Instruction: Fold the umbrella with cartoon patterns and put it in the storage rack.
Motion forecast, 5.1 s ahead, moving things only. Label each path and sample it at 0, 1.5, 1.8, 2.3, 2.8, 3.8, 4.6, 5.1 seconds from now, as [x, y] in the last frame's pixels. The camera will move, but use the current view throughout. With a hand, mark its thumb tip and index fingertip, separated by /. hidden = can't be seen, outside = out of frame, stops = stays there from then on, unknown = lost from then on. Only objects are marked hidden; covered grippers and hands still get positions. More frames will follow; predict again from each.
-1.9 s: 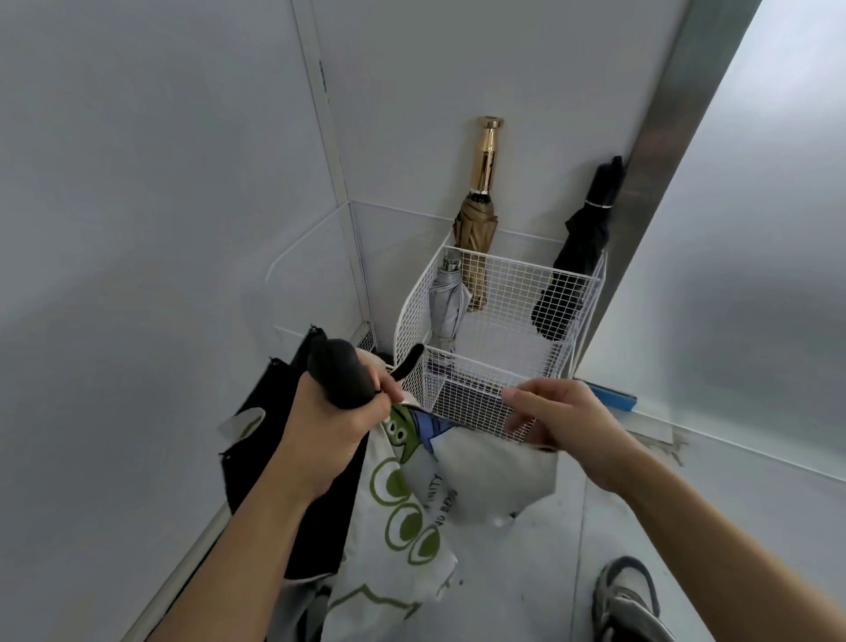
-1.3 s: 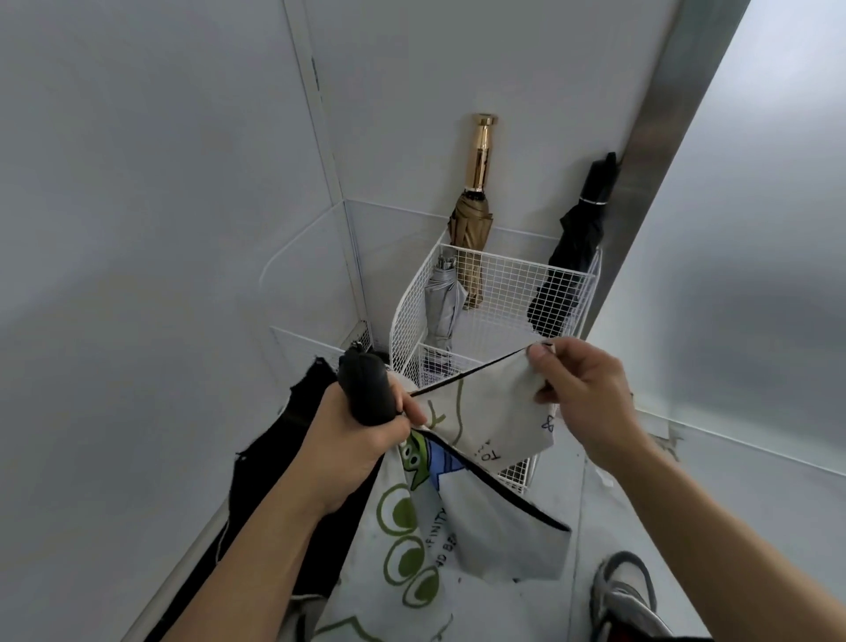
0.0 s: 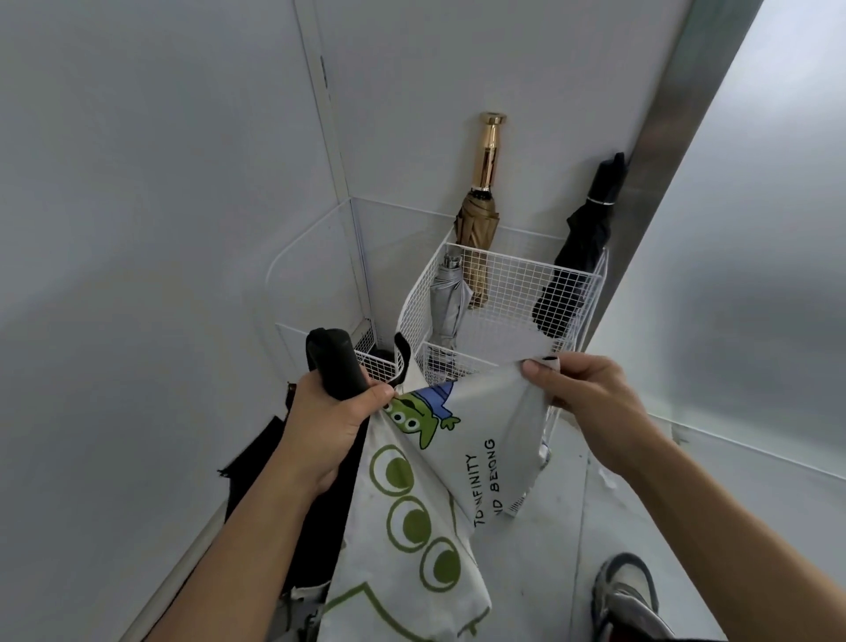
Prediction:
white cartoon-print umbrella: [386, 483] [356, 477] [361, 492] [373, 492] [384, 492] [423, 480] [448, 502] [424, 504]
left hand: [392, 390]/[380, 390] [327, 367]/[306, 370] [356, 368]/[339, 372] [386, 377]/[371, 381] [393, 386]/[375, 390] [433, 374]/[402, 380] [426, 406]/[441, 375] [400, 367]/[385, 377]
right hand: [527, 365]/[516, 370] [429, 523]/[419, 445] [461, 432]/[452, 425] [463, 470]/[415, 418] [459, 430]/[473, 420] [441, 497]/[451, 434] [505, 547]/[461, 517] [449, 476]/[429, 427]

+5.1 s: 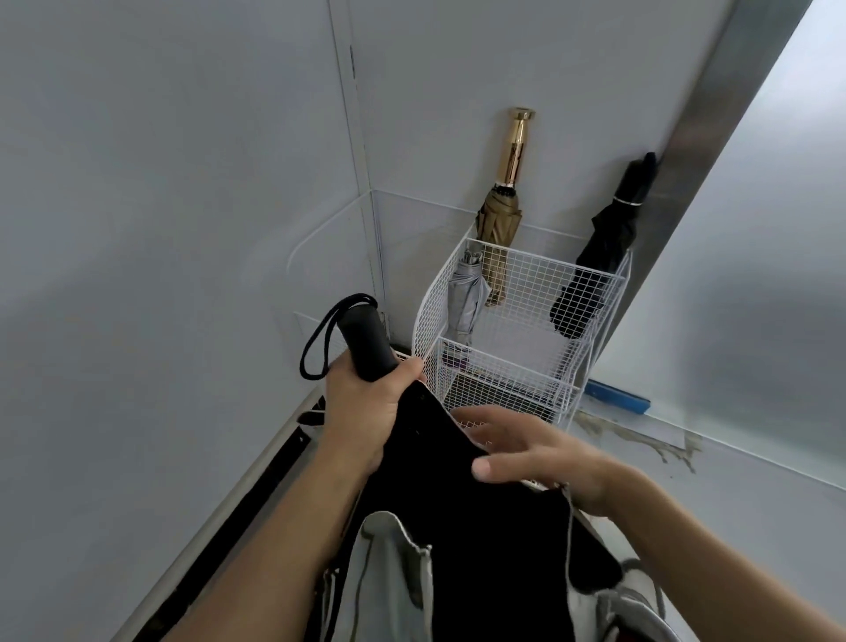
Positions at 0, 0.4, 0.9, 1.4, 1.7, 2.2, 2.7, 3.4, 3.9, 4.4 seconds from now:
white cartoon-print umbrella: [443, 496] [433, 489] [442, 482] [446, 484] [417, 472] [389, 464] [458, 476] [451, 498] [431, 485] [420, 476]
left hand: [422, 359]/[407, 369] [403, 358]/[388, 364] [421, 349]/[414, 359] [440, 368]/[431, 373] [394, 350]/[379, 360] [347, 346]/[330, 357] [449, 366]/[423, 372] [467, 379]/[461, 354] [407, 353]/[392, 367] [377, 342]/[371, 357]
right hand: [470, 470]/[448, 421] [557, 367]/[574, 362] [489, 392]/[474, 403] [458, 423]/[455, 433] [488, 458]/[475, 411] [496, 422]/[506, 430] [457, 430]/[465, 428] [488, 519]/[469, 499] [487, 397]/[462, 409] [538, 362]/[547, 402]

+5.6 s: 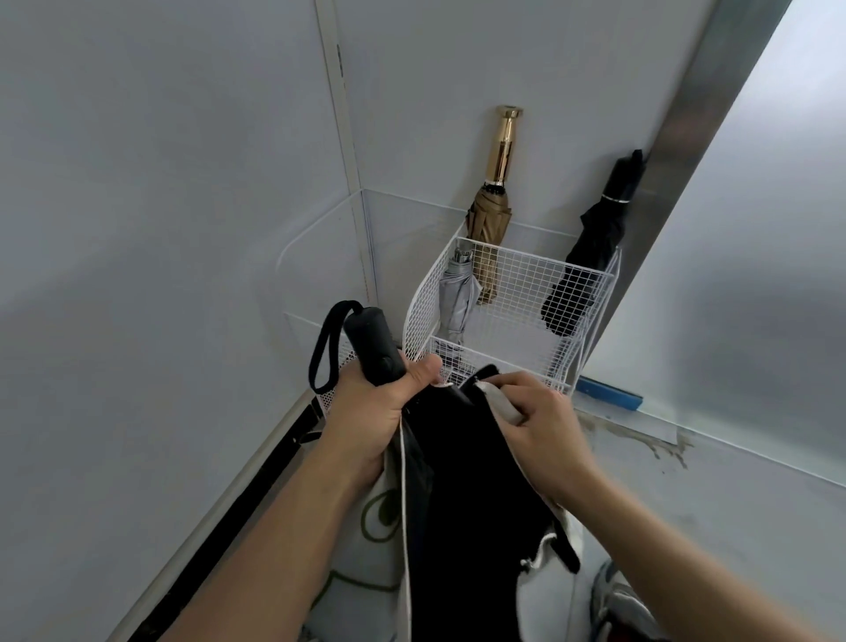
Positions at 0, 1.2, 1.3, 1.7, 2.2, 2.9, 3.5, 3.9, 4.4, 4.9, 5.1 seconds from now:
white cartoon-print umbrella: [436, 490] [396, 477] [400, 477] [409, 498] [400, 462] [412, 487] [402, 475] [420, 469] [400, 477] [413, 475] [408, 469]
left hand: [443, 359]/[426, 379] [369, 346]/[348, 359] [379, 346]/[361, 361] [411, 365]/[382, 369] [362, 343]/[339, 358] [388, 350]/[369, 373] [355, 336]/[333, 338] [436, 344]/[405, 339] [370, 342]/[354, 354] [396, 346]/[372, 363] [371, 339]/[353, 349]
right hand: [471, 397]/[473, 413] [508, 437]/[478, 409] [489, 414]/[477, 380] [549, 381]/[547, 379] [508, 410]/[505, 419] [410, 447]/[423, 450] [416, 511]/[431, 391] [452, 491]/[442, 468] [460, 420]/[436, 397] [533, 349]/[524, 370] [505, 408]/[498, 397]

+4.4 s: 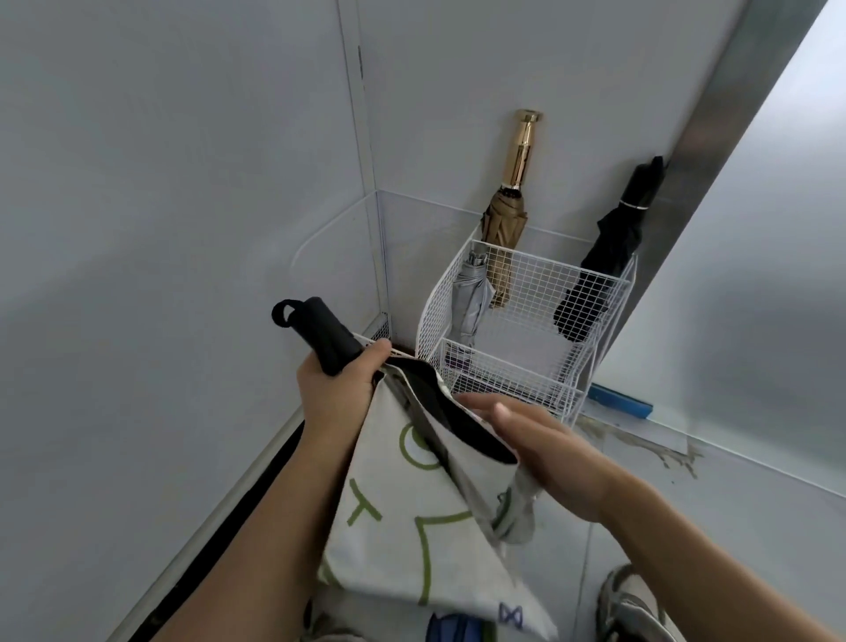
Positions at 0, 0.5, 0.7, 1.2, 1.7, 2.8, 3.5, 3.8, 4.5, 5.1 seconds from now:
white cartoon-print umbrella: [416, 477] [429, 475] [424, 469] [394, 454] [395, 470] [404, 480] [404, 476] [394, 485] [431, 500] [410, 477]
left hand: [387, 341]/[371, 353] [413, 346]/[390, 363] [389, 338]/[372, 348] [345, 354]/[322, 355] [385, 356]/[372, 350] [401, 392]/[394, 373] [392, 382]/[381, 368] [384, 378]/[396, 363] [447, 384]/[417, 383] [380, 368]/[363, 361]
right hand: [479, 422]/[452, 398] [551, 352]/[541, 373] [523, 411]/[515, 400] [526, 433]/[521, 430] [517, 399]/[513, 454] [492, 395]/[491, 444] [547, 361]/[547, 376] [431, 489]/[435, 485] [534, 376]/[543, 370] [546, 375]/[551, 383]

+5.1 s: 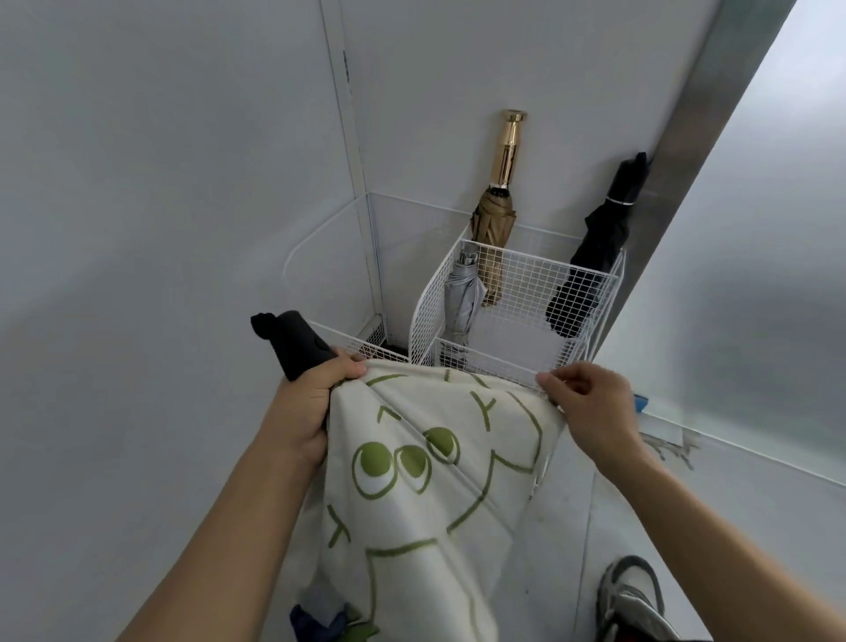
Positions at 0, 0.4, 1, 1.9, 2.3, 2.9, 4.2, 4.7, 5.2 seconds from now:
white cartoon-print umbrella: [403, 477] [366, 474] [425, 491] [411, 489] [427, 494] [402, 479] [419, 484] [393, 483] [398, 490]
left hand: [370, 369]/[353, 363] [312, 382]/[293, 380] [390, 385]/[372, 381] [400, 351]/[384, 366] [426, 353]/[421, 360] [358, 357]/[343, 364] [419, 358]/[395, 366] [363, 339]/[344, 361] [391, 352]/[367, 364]
right hand: [535, 371]/[541, 379] [450, 527]/[437, 409] [502, 390]/[507, 411] [420, 518]/[430, 455] [469, 518]/[429, 508] [468, 428]/[476, 436] [528, 367]/[525, 406] [500, 393]/[505, 414] [429, 465]/[437, 399]

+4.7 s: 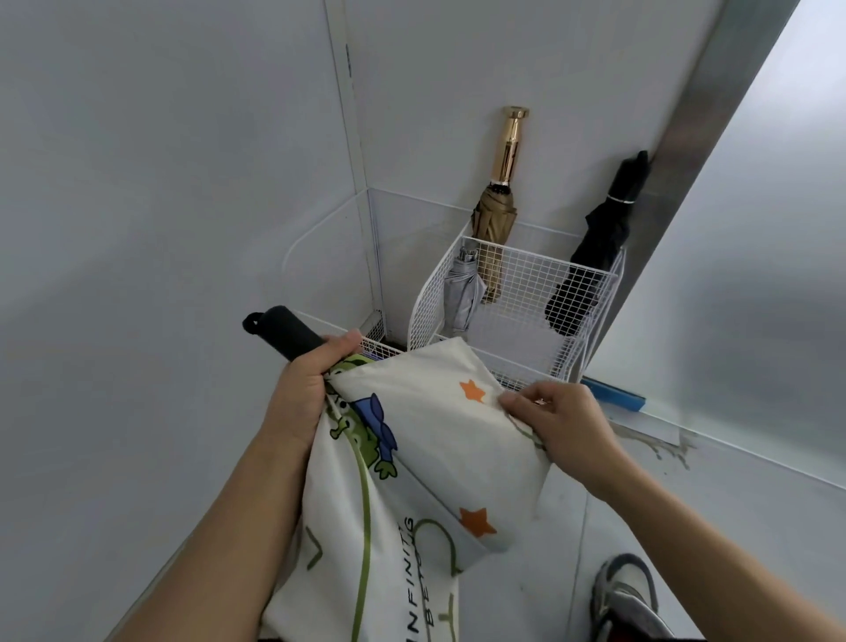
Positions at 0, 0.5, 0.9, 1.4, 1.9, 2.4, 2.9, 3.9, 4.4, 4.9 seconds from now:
white cartoon-print umbrella: [390, 477] [395, 483] [418, 481] [387, 471] [435, 487] [383, 475] [442, 486] [422, 491] [407, 485] [416, 483]
left hand: [363, 333]/[343, 354] [390, 346]/[366, 357] [417, 346]/[411, 354] [341, 359]/[325, 359] [422, 370]/[409, 371] [332, 368]/[316, 376] [440, 374]/[418, 371] [420, 356]/[411, 363] [381, 363]/[367, 363] [399, 359]/[393, 368]
right hand: [498, 389]/[503, 410] [426, 458]/[435, 393] [459, 519]/[443, 491] [427, 555]/[420, 417] [530, 365]/[536, 396] [426, 538]/[422, 419] [517, 364]/[526, 410] [443, 519]/[428, 498] [498, 398]/[494, 417] [522, 379]/[529, 380]

